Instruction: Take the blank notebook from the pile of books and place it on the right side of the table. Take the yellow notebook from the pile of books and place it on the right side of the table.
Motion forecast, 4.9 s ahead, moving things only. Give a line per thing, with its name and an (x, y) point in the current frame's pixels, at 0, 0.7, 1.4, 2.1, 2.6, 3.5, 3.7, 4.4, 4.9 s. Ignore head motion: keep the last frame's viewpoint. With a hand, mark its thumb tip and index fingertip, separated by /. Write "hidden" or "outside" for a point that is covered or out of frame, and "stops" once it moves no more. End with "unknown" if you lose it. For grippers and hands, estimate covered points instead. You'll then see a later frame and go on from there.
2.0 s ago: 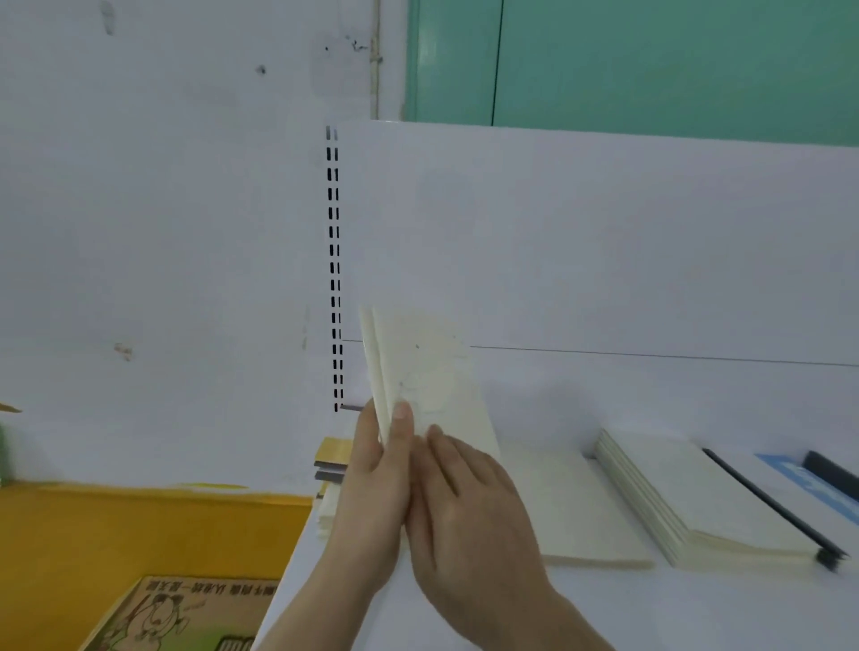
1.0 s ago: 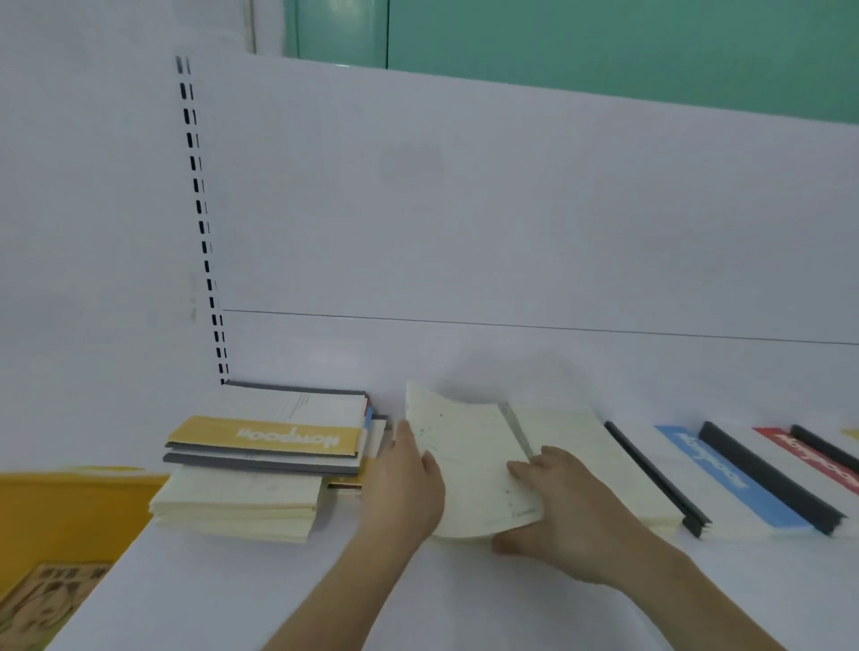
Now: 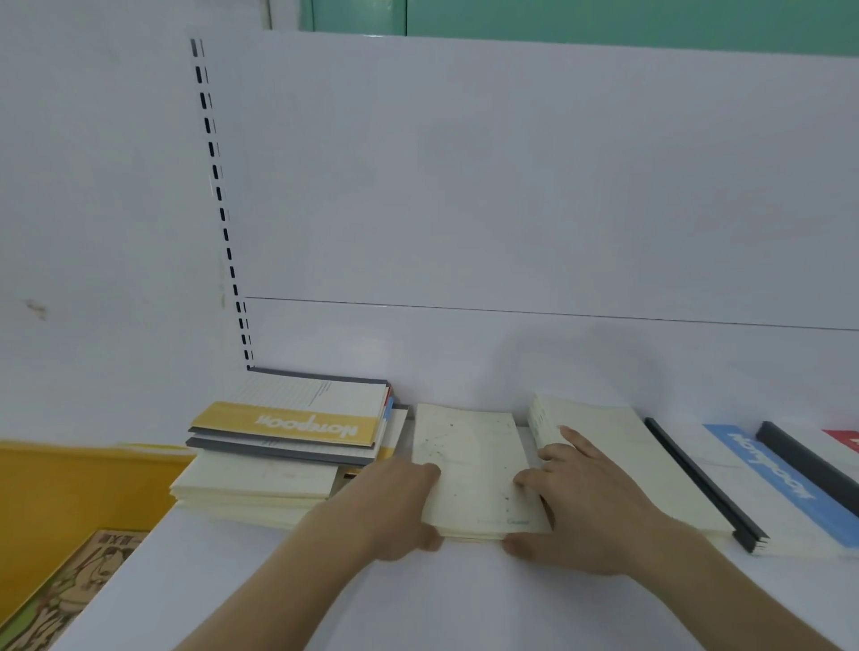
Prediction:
cream blank notebooks: (476, 470) (469, 477) (308, 505) stops
yellow and white notebooks: (298, 409) (298, 409) (314, 409) (264, 377) (203, 364) (314, 356) (342, 367) (545, 423) outside
left hand: (439, 531)/(430, 481) (444, 524)/(420, 487) (283, 435)/(289, 448) (155, 399)/(164, 386) (106, 386)/(110, 365) (221, 382)/(228, 354) (263, 392)/(296, 393) (489, 359)/(441, 385) outside
right hand: (501, 539)/(511, 478) (499, 528)/(504, 467) (320, 438)/(355, 453) (302, 433)/(342, 404) (359, 360)/(377, 376) (339, 387)/(377, 409) (344, 376)/(348, 385) (633, 396)/(643, 359) outside

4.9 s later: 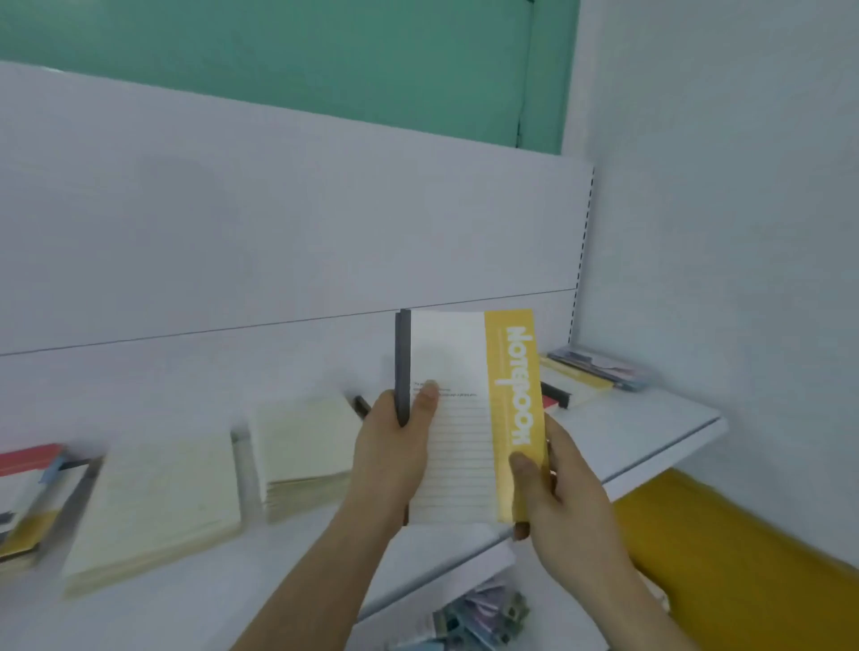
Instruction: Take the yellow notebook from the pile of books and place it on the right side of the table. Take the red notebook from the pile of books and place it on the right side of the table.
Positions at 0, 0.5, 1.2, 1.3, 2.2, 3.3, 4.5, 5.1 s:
yellow and white notebooks: (470, 416) (616, 380) (570, 367) (569, 369) (566, 371) hidden hidden hidden
red and white notebooks: (24, 481) (24, 481) (24, 481) (24, 481) (24, 481) (24, 481) outside outside
left hand: (429, 376)/(427, 408) (625, 424)/(587, 366) (585, 392)/(550, 385) (583, 393)/(551, 391) (580, 399)/(545, 383) (347, 491)/(285, 471) outside outside
right hand: (519, 448)/(523, 407) (655, 390)/(651, 360) (603, 385)/(576, 361) (608, 385)/(574, 367) (600, 394)/(573, 370) (409, 466)/(359, 419) outside outside

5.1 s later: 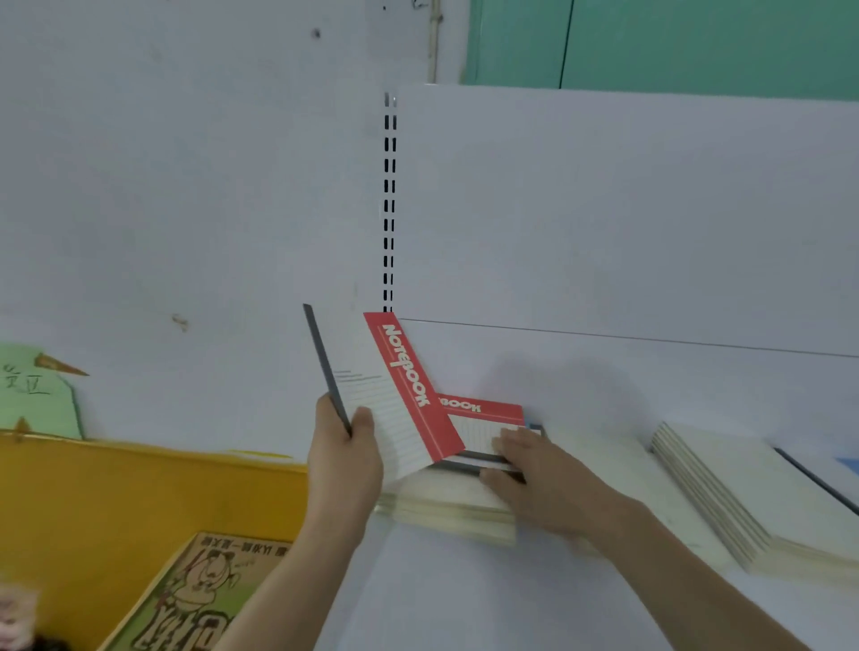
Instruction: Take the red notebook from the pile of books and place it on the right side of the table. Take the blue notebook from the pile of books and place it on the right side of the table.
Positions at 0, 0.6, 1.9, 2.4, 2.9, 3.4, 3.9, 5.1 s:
red and white notebooks: (383, 393) (424, 372) outside outside outside outside outside outside
left hand: (359, 400)/(362, 390) (398, 387)/(410, 368) outside outside outside outside outside outside/(769, 567)
right hand: (485, 466)/(498, 463) (506, 402)/(506, 417) outside outside outside outside outside outside/(848, 526)

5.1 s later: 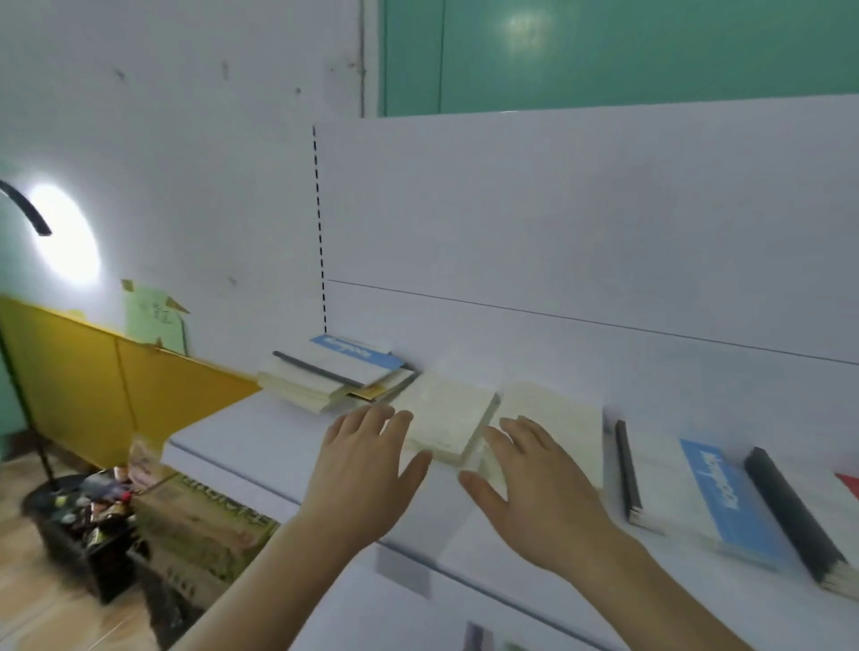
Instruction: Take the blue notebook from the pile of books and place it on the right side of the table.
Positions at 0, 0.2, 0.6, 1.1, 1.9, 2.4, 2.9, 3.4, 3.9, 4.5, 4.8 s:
blue and white notebooks: (341, 360) (341, 360) (343, 366) (360, 349) (326, 345) (356, 328) (406, 364) (606, 465) (726, 489) (685, 492) (680, 494)
left hand: (429, 447)/(407, 426) (354, 423)/(341, 391) (320, 380)/(315, 361) (303, 340)/(313, 351) (245, 320)/(253, 306) (264, 310)/(281, 302) (320, 345)/(329, 334) (504, 416)/(519, 412) (662, 454)/(647, 404) (702, 530)/(630, 477) (675, 535)/(626, 485)
right hand: (465, 463)/(481, 417) (384, 423)/(405, 388) (340, 377)/(358, 355) (344, 348)/(346, 350) (351, 368)/(354, 363) (268, 363)/(290, 343) (328, 377)/(374, 338) (516, 529)/(606, 463) (711, 555)/(773, 491) (719, 543)/(737, 521) (723, 539)/(741, 520)

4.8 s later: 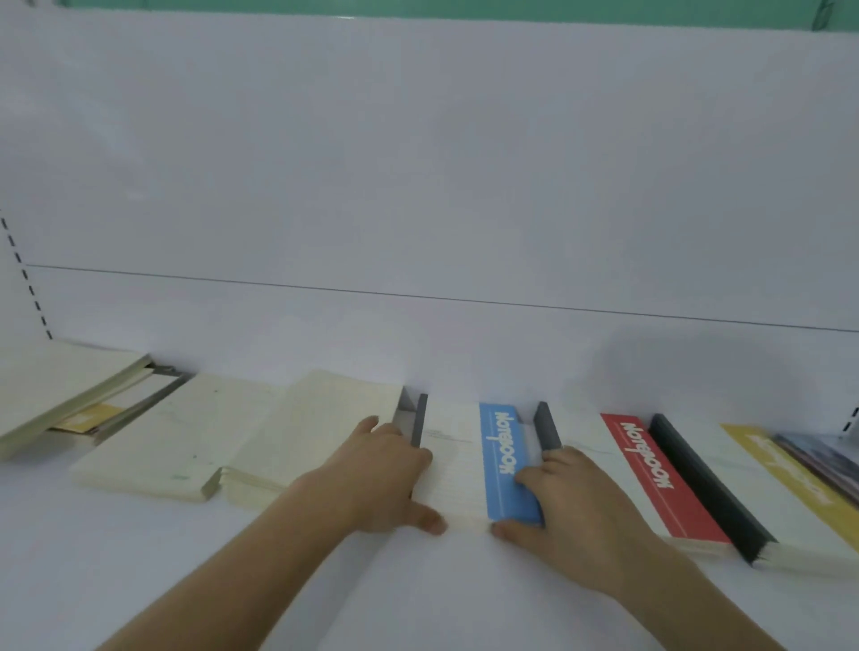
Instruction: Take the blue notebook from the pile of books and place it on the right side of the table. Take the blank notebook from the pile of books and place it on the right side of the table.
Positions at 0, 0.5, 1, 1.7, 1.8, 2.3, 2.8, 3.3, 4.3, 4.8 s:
blue and white notebooks: (476, 463) (475, 462) (443, 440) stops
cream blank notebooks: (56, 383) (56, 383) (56, 383) (56, 383) (56, 383) (46, 395) (16, 349) outside outside (118, 426)
left hand: (447, 526)/(412, 474) (440, 521)/(424, 457) (373, 441)/(360, 424) outside outside outside/(14, 419) outside outside outside (89, 414)/(112, 386)
right hand: (485, 523)/(513, 488) (503, 528)/(508, 463) (403, 477)/(415, 412) outside/(10, 424) outside/(10, 416) (29, 389)/(86, 406) outside outside/(36, 446) outside/(12, 436) (25, 492)/(160, 429)

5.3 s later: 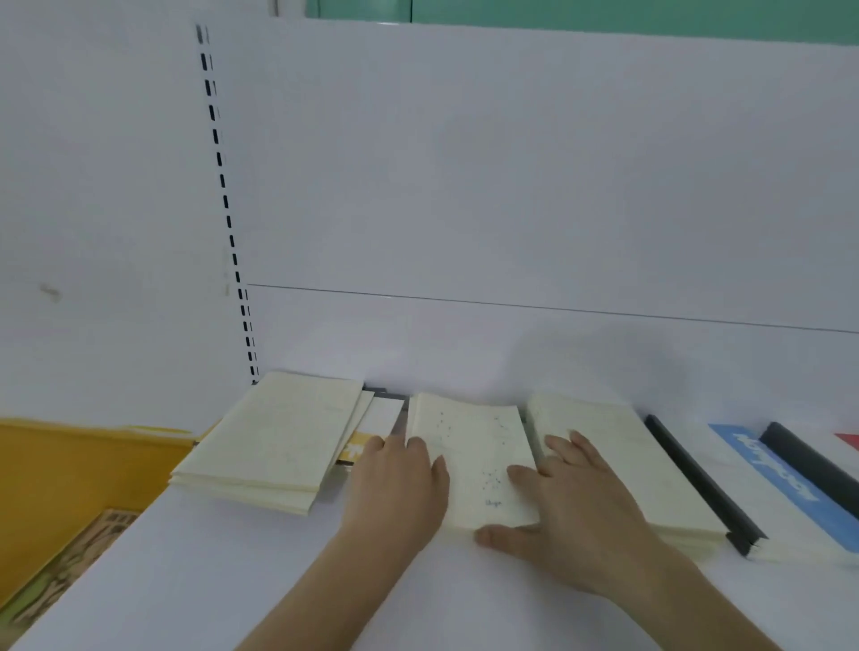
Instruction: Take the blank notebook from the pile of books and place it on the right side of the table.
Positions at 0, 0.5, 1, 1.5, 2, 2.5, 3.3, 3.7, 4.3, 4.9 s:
cream blank notebooks: (472, 460) (469, 455) (467, 454) (441, 470) (441, 470) (441, 470) (441, 470) (441, 470) hidden hidden
cream blank notebooks: (275, 432) (275, 432) (275, 432) (275, 432) (309, 426) (331, 426) (250, 388) (326, 378) (425, 432) (476, 447)
left hand: (442, 450)/(416, 459) (434, 522)/(415, 472) (424, 520)/(425, 463) (423, 472)/(402, 426) (286, 496)/(277, 427) (229, 457)/(242, 417) (129, 408)/(143, 391) (160, 406)/(177, 395) (333, 443)/(339, 414) (430, 441)/(410, 433)
right hand: (475, 530)/(503, 466) (486, 531)/(502, 463) (497, 524)/(496, 449) (457, 476)/(473, 428) (308, 441)/(344, 460) (334, 423)/(329, 447) (309, 460)/(300, 477) (319, 419)/(311, 422) (381, 496)/(442, 430) (477, 519)/(502, 458)

